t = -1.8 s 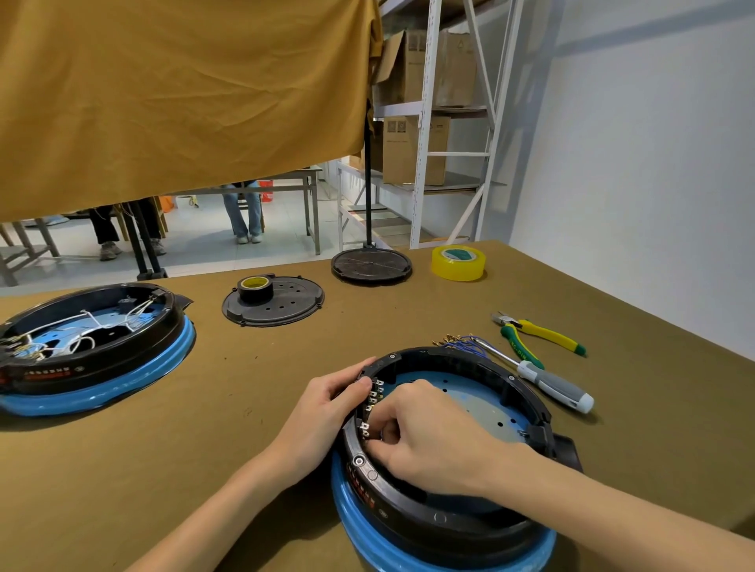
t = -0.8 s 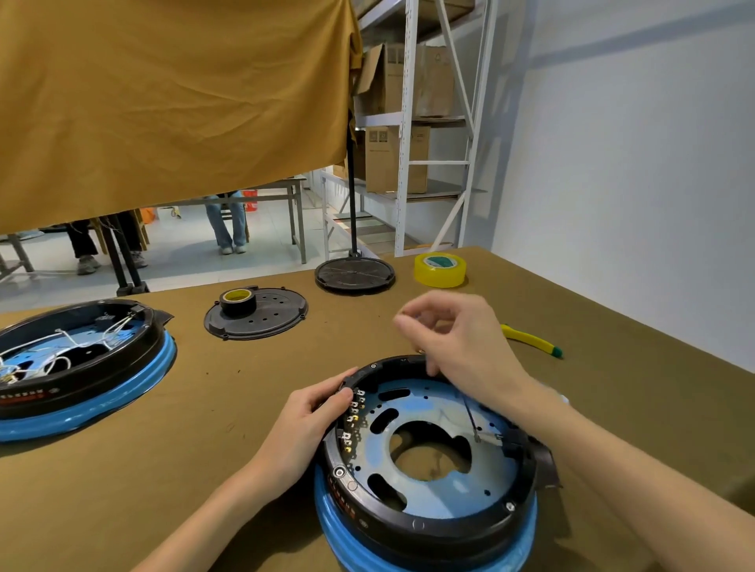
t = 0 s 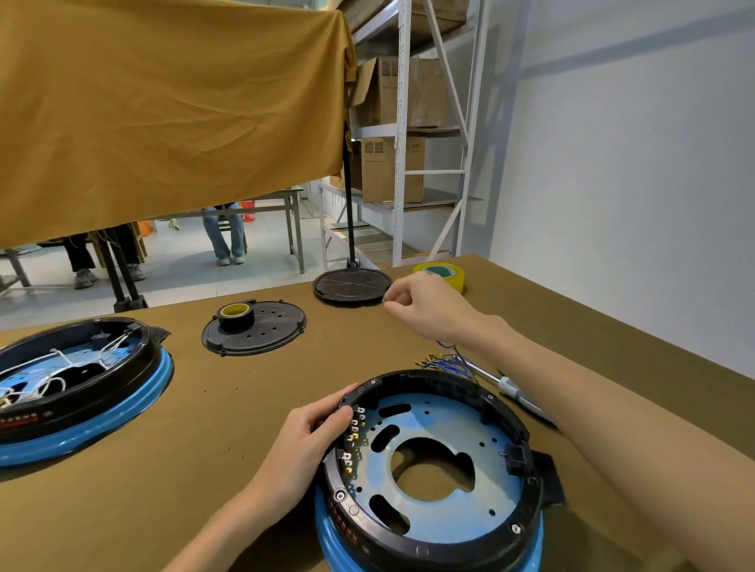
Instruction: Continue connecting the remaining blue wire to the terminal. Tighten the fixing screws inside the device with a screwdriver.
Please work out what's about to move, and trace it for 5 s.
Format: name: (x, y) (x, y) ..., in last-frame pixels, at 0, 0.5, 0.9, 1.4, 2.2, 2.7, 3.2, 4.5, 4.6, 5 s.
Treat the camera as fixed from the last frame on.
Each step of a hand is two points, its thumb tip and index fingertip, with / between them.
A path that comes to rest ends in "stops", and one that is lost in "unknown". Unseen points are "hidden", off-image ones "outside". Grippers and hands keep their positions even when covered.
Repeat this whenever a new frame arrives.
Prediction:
round black and blue appliance base: (431, 474) (430, 473) (430, 476) (422, 480) (376, 445) (390, 420) (388, 422) (378, 419) stops
gray-handled screwdriver: (511, 388) (511, 388) (511, 388) (511, 388) (511, 388) (535, 401) (526, 366) (528, 390) (534, 387) (510, 357)
short blue wire: (453, 349) (411, 356) (412, 351) (410, 352) hidden hidden hidden hidden hidden hidden
left hand: (355, 405)/(372, 379) (354, 403)/(372, 378) (355, 405)/(373, 382) (340, 410)/(357, 382) (345, 428)/(330, 443) (425, 447)/(403, 422) (440, 441)/(409, 419) (426, 433)/(395, 422) (426, 433)/(394, 424) (423, 433)/(391, 432)
right hand: (386, 299)/(384, 301) (405, 339)/(403, 338) (430, 357)/(434, 355) (438, 393)/(433, 383) (397, 493)/(390, 471) (474, 375)/(464, 361) (521, 362)/(525, 367) (495, 366)/(505, 383) (506, 370)/(500, 375) (482, 345)/(486, 354)

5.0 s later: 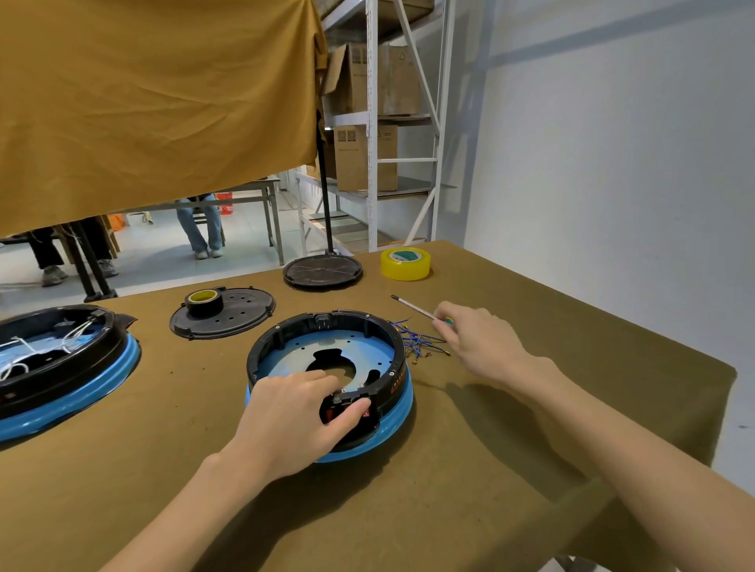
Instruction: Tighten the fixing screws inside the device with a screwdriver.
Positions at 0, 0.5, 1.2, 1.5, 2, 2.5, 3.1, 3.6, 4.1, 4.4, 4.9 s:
round black and blue appliance base: (330, 384) (312, 388) stops
gray-handled screwdriver: (448, 323) (439, 398) (430, 405) (430, 398) (437, 396) (447, 399) (403, 355) (430, 364) (431, 358) (405, 343) (419, 351)
left hand: (368, 393)/(345, 398) (349, 402)/(327, 403) (344, 407)/(345, 381) (348, 410)/(346, 379) (349, 408)/(345, 378) (351, 404)/(347, 379) (352, 400)/(351, 381) (348, 410)/(348, 378) (349, 412)/(348, 378) (349, 412)/(350, 378) (349, 405)/(350, 378)
right hand: (432, 318)/(437, 326) (393, 389)/(420, 407) (385, 397)/(435, 415) (380, 398)/(432, 407) (380, 400)/(441, 406) (370, 394)/(434, 415) (360, 356)/(380, 362) (378, 343)/(410, 367) (377, 350)/(402, 375) (350, 333)/(385, 357) (366, 338)/(391, 363)

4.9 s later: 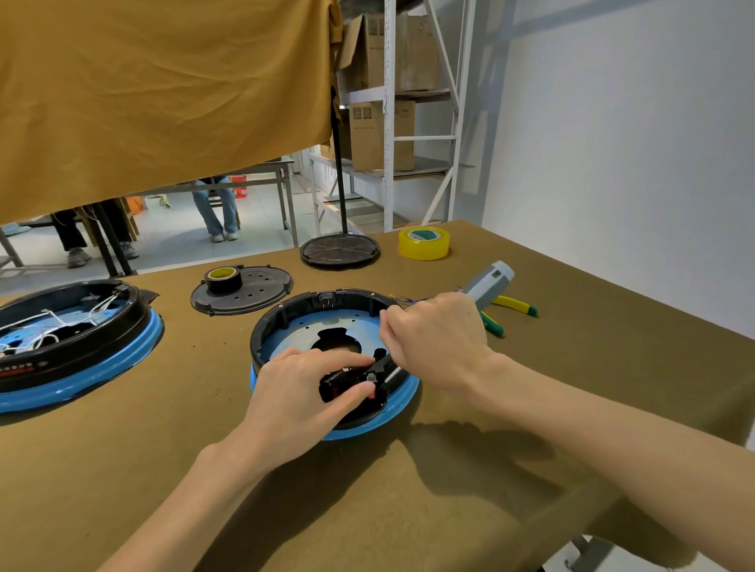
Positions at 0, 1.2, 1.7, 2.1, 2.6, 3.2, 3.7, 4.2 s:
gray-handled screwdriver: (448, 322) (406, 324) (408, 326) (392, 317) (428, 377) (495, 348) (512, 348) (488, 336)
red and black rocker switch: (372, 393) (372, 393) (372, 393) (372, 393) (368, 376) hidden hidden hidden
left hand: (373, 378)/(373, 352) (368, 367)/(374, 348) (372, 365)/(375, 348) (370, 363)/(373, 347) (358, 374)/(366, 350) (354, 378)/(363, 354) stops
right hand: (388, 313)/(415, 338) (351, 311)/(382, 333) (362, 306)/(388, 334) (340, 310)/(373, 326) (359, 383)/(399, 390) (442, 336)/(459, 342) (461, 336)/(466, 333) (431, 331)/(450, 332)

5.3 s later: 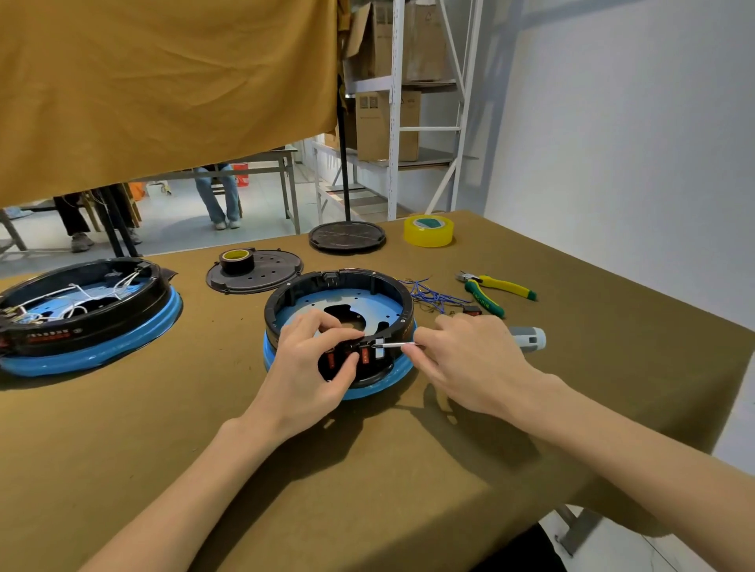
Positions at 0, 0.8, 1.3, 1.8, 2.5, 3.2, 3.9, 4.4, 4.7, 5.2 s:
gray-handled screwdriver: (462, 342) (434, 290) (429, 302) (437, 290) (428, 290) (422, 287) (425, 290) (423, 291) stops
right hand: (402, 341)/(432, 354) (382, 328)/(419, 317) (378, 338)/(408, 324) (380, 327)/(415, 309) (373, 336)/(397, 305) (374, 335)/(393, 318) (375, 342)/(387, 319) (376, 342)/(382, 321) stops

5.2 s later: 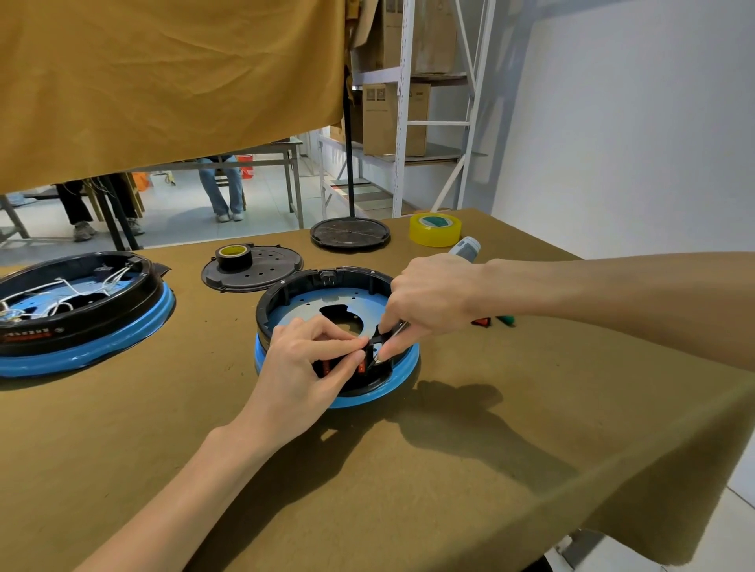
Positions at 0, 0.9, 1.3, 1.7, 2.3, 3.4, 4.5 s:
gray-handled screwdriver: (426, 297) (425, 298) (427, 311) (432, 347) (455, 340) (413, 314) (459, 362)
left hand: (358, 356)/(365, 336) (359, 355)/(367, 335) (348, 367)/(364, 338) (356, 377)/(362, 340) (354, 360)/(361, 346) stops
right hand: (380, 352)/(383, 331) (376, 352)/(381, 331) (379, 367)/(383, 328) (371, 366)/(378, 346) (399, 342)/(421, 345) (371, 352)/(392, 329) (404, 346)/(422, 361)

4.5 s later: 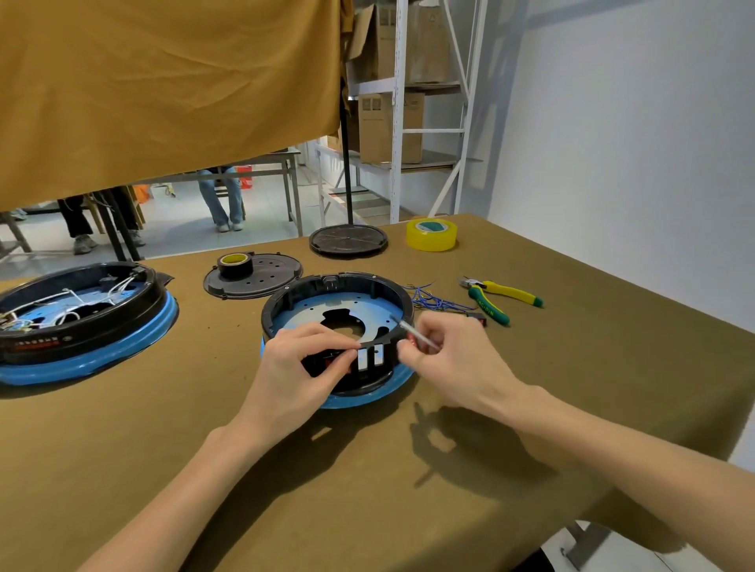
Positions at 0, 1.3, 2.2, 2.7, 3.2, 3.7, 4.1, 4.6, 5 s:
round black and blue appliance base: (339, 340) (339, 338) (344, 341) (345, 341) (344, 341) (343, 341) (344, 341) (345, 341) (356, 343)
gray-handled screwdriver: (454, 360) (450, 350) (472, 337) (473, 358) (471, 356) (460, 326) (437, 300) (435, 301) (431, 313)
left hand: (349, 356)/(356, 340) (336, 365)/(344, 341) (361, 362)/(359, 344) (355, 369)/(363, 355) (360, 369)/(359, 325) (360, 371)/(361, 343) (358, 369)/(360, 345) (356, 369)/(363, 348) (362, 371)/(368, 353)
right hand: (400, 346)/(418, 359) (386, 356)/(431, 370) (392, 343)/(445, 350) (402, 354)/(438, 369) (390, 355)/(438, 369) (381, 353)/(427, 350) (386, 348)/(427, 330) (371, 355)/(401, 334) (370, 366)/(409, 339)

